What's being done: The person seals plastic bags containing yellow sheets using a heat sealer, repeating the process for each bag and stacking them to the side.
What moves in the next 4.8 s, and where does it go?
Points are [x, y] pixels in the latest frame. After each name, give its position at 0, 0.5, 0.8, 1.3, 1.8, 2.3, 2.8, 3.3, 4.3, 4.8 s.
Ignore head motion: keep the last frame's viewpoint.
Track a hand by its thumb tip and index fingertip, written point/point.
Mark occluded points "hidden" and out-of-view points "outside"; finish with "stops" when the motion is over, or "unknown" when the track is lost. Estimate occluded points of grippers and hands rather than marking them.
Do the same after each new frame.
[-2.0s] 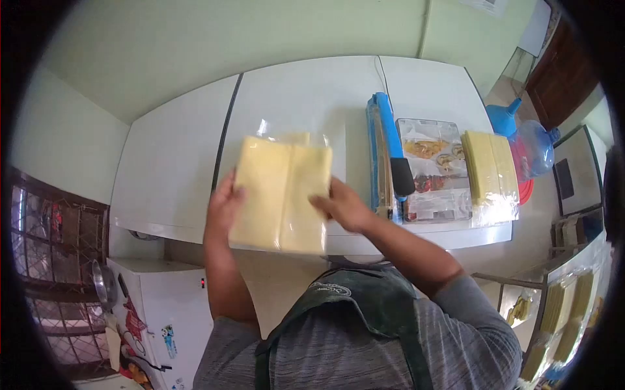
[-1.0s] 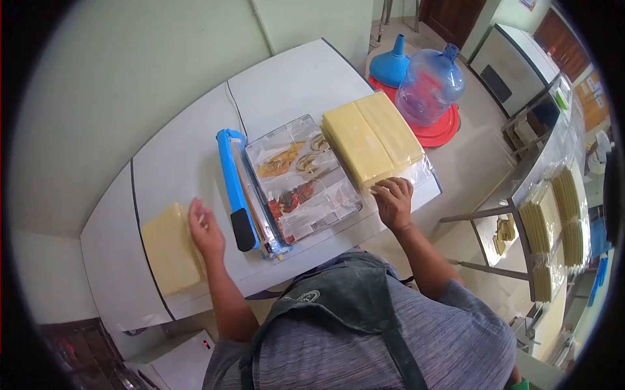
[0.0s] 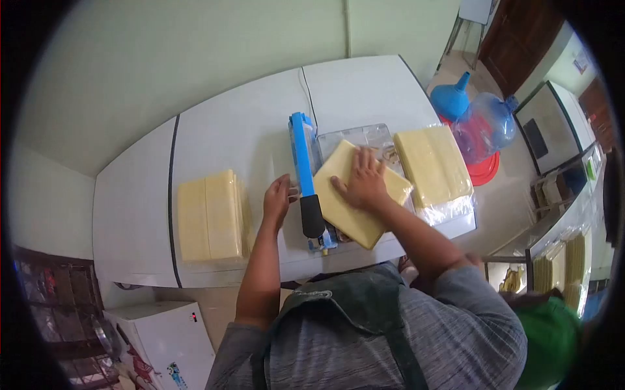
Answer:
plastic bag of yellow sheets: [359, 193] [356, 182] [354, 178] [352, 178] [351, 175] [358, 173] [358, 173] [358, 173] [225, 257] [210, 212]
left hand: [286, 176]/[291, 178] [297, 155]/[295, 163] [295, 146]/[294, 161] [395, 199]/[398, 163] [334, 177]/[315, 154] [292, 209]/[287, 191] [275, 221]/[280, 204] [343, 240]/[364, 238] [194, 269]/[194, 248] [181, 236]/[179, 228]
right hand: [334, 178]/[360, 149] [351, 175]/[370, 143] unknown

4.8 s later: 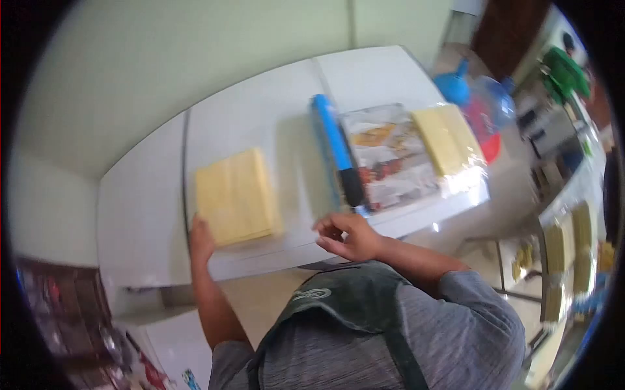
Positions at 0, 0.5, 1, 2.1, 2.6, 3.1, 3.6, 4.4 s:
plastic bag of yellow sheets: [449, 142] [451, 142] [471, 121] [382, 151] [386, 148] [382, 150] [386, 147] [386, 147]
left hand: [203, 221]/[200, 214] [265, 173]/[249, 158] [315, 162]/[325, 155] [321, 136]/[317, 145] [285, 101]/[280, 102] [368, 144]/[344, 126] [329, 179]/[320, 163] [348, 198]/[371, 191]
right hand: [321, 237]/[321, 227] [450, 185]/[452, 179] [481, 79]/[480, 79] [380, 144]/[390, 114] [390, 138]/[402, 110] [386, 150]/[399, 119] [312, 158]/[315, 131] [320, 162]/[311, 143]

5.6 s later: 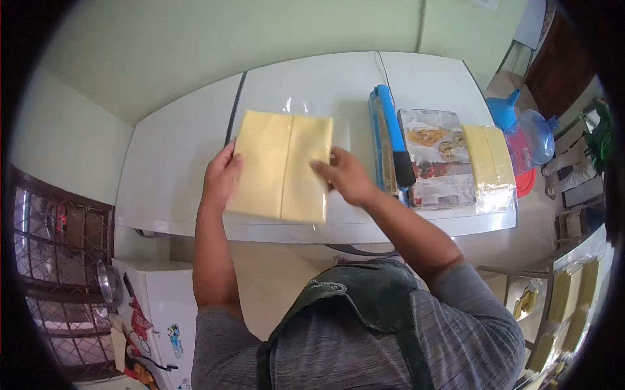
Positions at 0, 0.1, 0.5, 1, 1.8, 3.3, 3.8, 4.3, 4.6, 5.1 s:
plastic bag of yellow sheets: [281, 167] [274, 157] [276, 160] [271, 162] stops
plastic bag of yellow sheets: [488, 162] [488, 162] [488, 162] [488, 162] [490, 160] [428, 154] [436, 149] stops
left hand: [242, 159]/[243, 142] [238, 151]/[238, 140] [241, 157]/[258, 159] [231, 195]/[247, 189] [346, 169]/[347, 153] [378, 115]/[372, 130] [357, 80]/[354, 81] [420, 141]/[401, 119] [399, 169]/[389, 145] [361, 167]/[356, 151]
right hand: [314, 167]/[316, 163] [301, 151]/[309, 149] [309, 142]/[300, 154] [328, 216]/[322, 206] [503, 182]/[502, 182] unknown

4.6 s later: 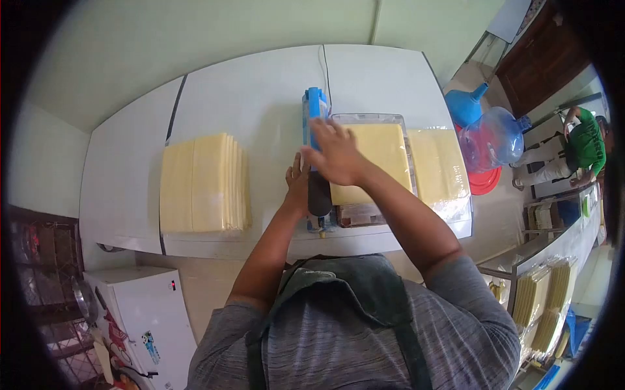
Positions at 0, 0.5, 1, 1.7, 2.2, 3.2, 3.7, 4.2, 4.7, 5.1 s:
plastic bag of yellow sheets: [370, 162] [370, 162] [370, 162] [364, 220] [186, 203] [190, 181] stops
plastic bag of yellow sheets: [438, 168] [438, 168] [438, 168] [438, 168] [438, 168] [439, 170] [466, 158] [375, 172] [363, 184] [362, 165]
left hand: [328, 184]/[318, 158] [280, 188]/[276, 169] [306, 212]/[324, 197] [338, 226]/[353, 223] [146, 199]/[148, 181] [217, 159]/[213, 143] [294, 162]/[304, 158] [284, 154]/[293, 148] [305, 149]/[302, 156] [311, 123]/[302, 137]
right hand: [304, 153]/[320, 122] [288, 166]/[296, 136] [293, 177]/[288, 150] [390, 194]/[387, 195] [210, 206]/[220, 193] [423, 216]/[432, 209] [504, 143]/[502, 147] [353, 140]/[381, 115] [358, 182]/[379, 149] [371, 153]/[393, 126]

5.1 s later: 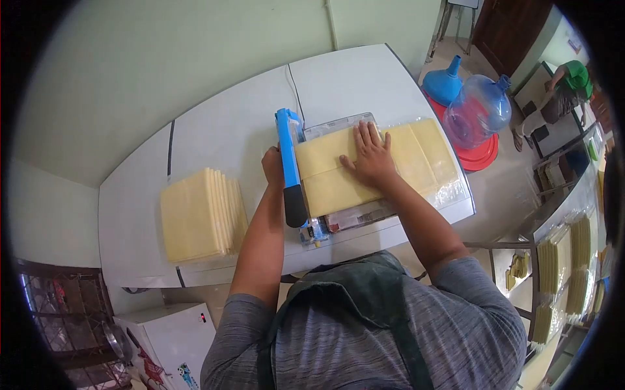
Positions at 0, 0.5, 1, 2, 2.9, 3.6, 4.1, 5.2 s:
plastic bag of yellow sheets: [342, 171] [343, 166] [343, 166] [345, 164] [349, 182] [177, 239] [187, 216] [186, 216]
left hand: [285, 143]/[282, 157] [325, 173]/[319, 153] [322, 165]/[298, 146] [252, 222]/[267, 208] [342, 225]/[365, 232] [149, 237]/[151, 224] [161, 224]/[161, 215] [265, 195]/[267, 183]
right hand: [344, 157]/[360, 126] [353, 166]/[368, 134] [346, 169]/[365, 134] [269, 180]/[269, 157] [350, 146]/[361, 147] [205, 232]/[208, 219] [206, 256]/[207, 224] [477, 141]/[473, 140]

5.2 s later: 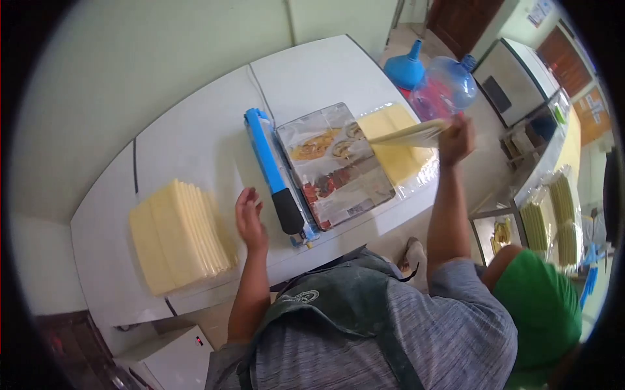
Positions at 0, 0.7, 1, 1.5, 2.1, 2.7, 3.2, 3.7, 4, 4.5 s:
plastic bag of yellow sheets: [412, 135] [342, 171] [329, 176] [320, 162] [325, 158] [322, 158] [325, 155] [325, 155] [325, 155] [335, 184]
left hand: [247, 202]/[247, 190] [248, 183]/[257, 178] [261, 170]/[266, 181] [252, 142]/[256, 159] [311, 153]/[296, 128] [296, 171]/[271, 153] [265, 206]/[253, 192] [244, 230]/[252, 211] [301, 230]/[329, 223] [328, 224]/[350, 221]
right hand: [459, 119]/[455, 118] [316, 161]/[336, 123] [304, 185]/[298, 147] unknown

